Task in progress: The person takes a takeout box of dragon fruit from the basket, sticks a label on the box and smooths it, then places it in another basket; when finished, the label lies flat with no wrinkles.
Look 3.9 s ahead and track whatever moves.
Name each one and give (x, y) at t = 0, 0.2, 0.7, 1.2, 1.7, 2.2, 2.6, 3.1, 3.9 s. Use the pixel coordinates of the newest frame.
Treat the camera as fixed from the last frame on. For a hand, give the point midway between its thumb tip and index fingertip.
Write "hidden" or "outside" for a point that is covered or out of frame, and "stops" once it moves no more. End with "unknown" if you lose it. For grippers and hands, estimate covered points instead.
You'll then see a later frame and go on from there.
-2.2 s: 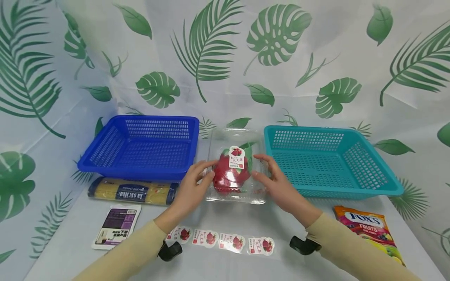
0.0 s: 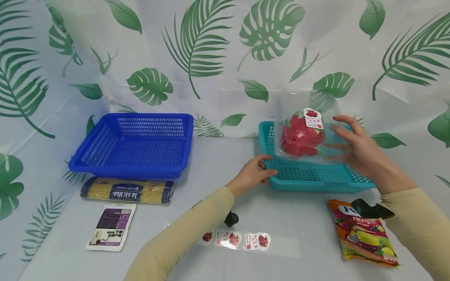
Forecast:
clear plastic takeout box with dragon fruit and label: (309, 130) (317, 135) (321, 148) (317, 153) (314, 154) (311, 157) stops
left hand: (282, 164) (282, 164) (283, 164) (283, 165) (282, 164) (282, 164) (282, 165) (282, 164) (260, 153)
right hand: (342, 123) (349, 128) (351, 137) (342, 141) (338, 148) (337, 156) (336, 157) (337, 157) (344, 150)

